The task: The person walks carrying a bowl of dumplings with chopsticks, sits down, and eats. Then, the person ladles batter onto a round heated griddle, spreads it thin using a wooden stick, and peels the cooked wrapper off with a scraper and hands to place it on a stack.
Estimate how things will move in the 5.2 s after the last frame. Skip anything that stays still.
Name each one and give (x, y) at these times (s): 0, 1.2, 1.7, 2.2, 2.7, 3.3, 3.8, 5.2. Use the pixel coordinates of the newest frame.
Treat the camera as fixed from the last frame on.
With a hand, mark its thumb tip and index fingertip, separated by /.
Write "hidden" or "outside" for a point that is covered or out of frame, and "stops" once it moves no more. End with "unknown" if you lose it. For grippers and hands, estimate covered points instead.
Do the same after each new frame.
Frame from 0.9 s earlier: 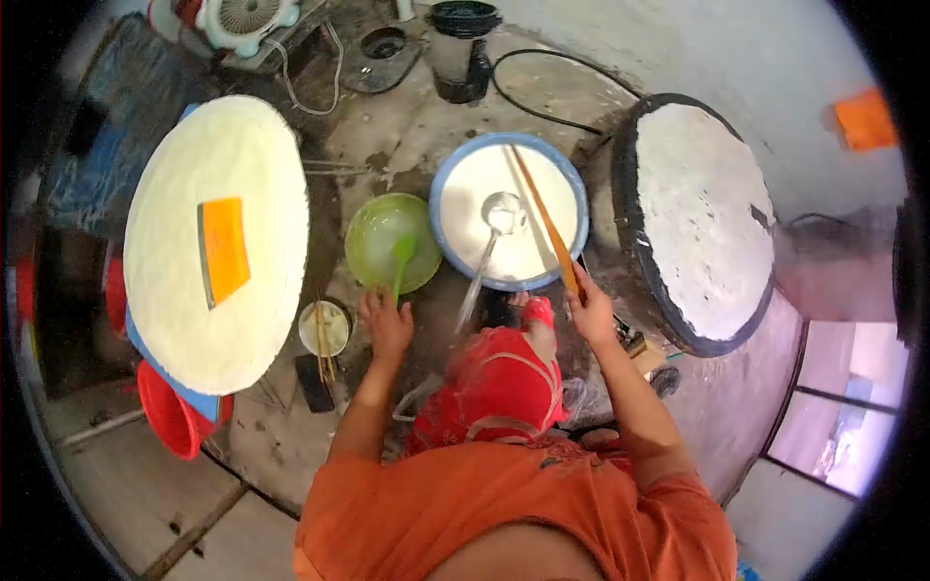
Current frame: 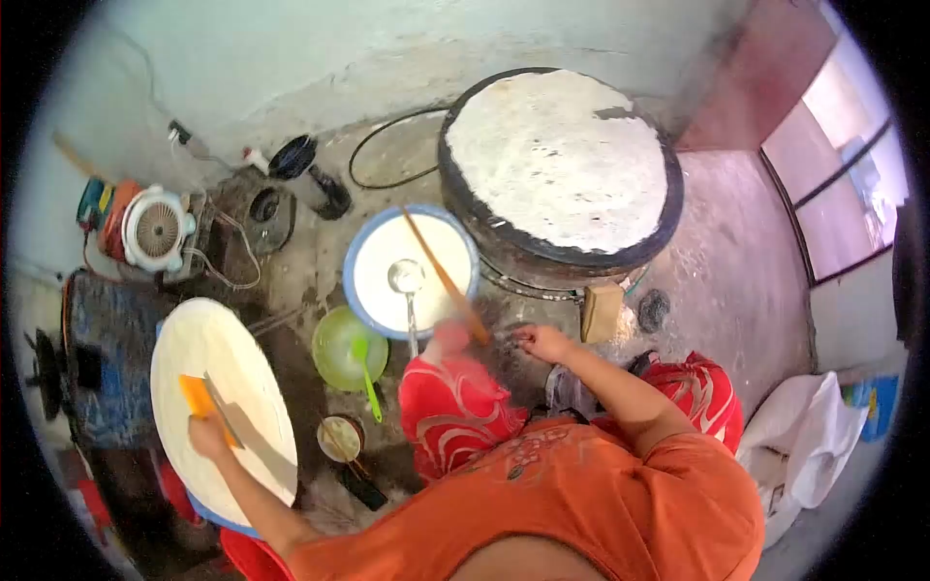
orange scraper with metal blade: (209, 408) (662, 120) (601, 57) (435, 95) (541, 241) (667, 224) (609, 260) (547, 144)
thin round wrapper with a torn notch: (557, 157) (557, 157) (557, 157) (557, 157) (557, 157) (557, 157) (561, 142) (398, 166)
left hand: (212, 410)/(206, 418) (498, 246)/(469, 223) (485, 197)/(466, 189) (475, 192)/(461, 183) (466, 283)/(445, 260) (512, 299)/(499, 265) (551, 201)/(555, 195) (273, 116)/(274, 105)
right hand: (520, 344)/(516, 334) (671, 124)/(683, 117) (613, 55)/(614, 49) (458, 72)/(440, 64) (574, 226)/(557, 218) (670, 230)/(682, 222) (627, 266)/(642, 248) (552, 71)/(585, 9)

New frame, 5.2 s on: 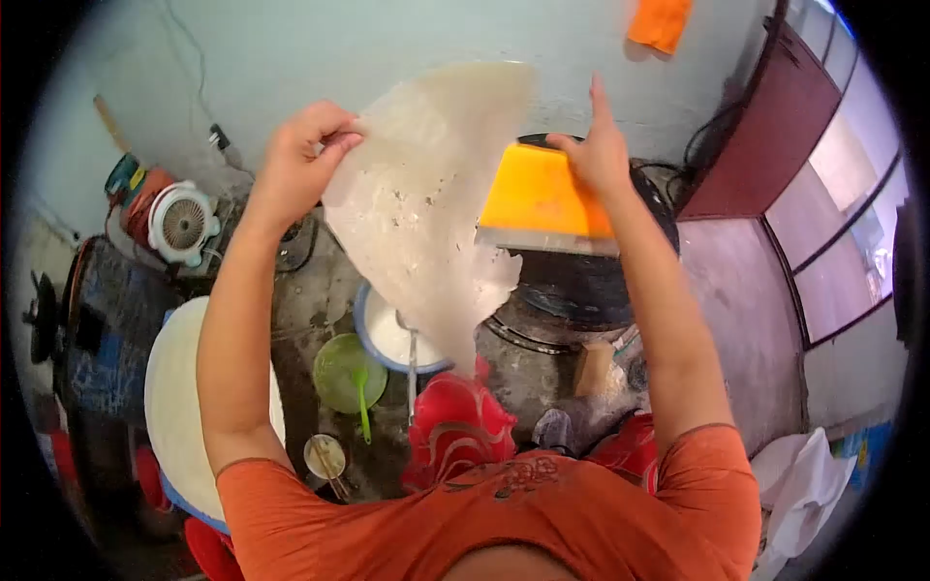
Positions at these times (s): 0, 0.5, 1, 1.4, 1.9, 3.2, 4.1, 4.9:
orange scraper with metal blade: (549, 199) (342, 159) (338, 418) (370, 383) (331, 347) (224, 356) stops
long wooden spreading stick: (445, 287) (445, 287) (445, 287) (445, 287) hidden (455, 243) (616, 227) (642, 230)
thin round wrapper with a torn notch: (424, 203) (277, 217) (203, 403) (222, 405) stops
left hand: (358, 144)/(360, 136) (132, 241)/(133, 235) (207, 510)/(201, 500) (232, 515)/(229, 508) (289, 476)/(271, 457) (326, 409)/(326, 405) (346, 411)/(344, 402) (366, 406)/(364, 397)
right hand: (558, 141)/(589, 92) (232, 127)/(231, 115) (255, 407)/(232, 392) (313, 366)/(309, 337) (306, 375)/(305, 379) (490, 300)/(490, 275) (637, 295)/(646, 272) (651, 290)/(661, 274)

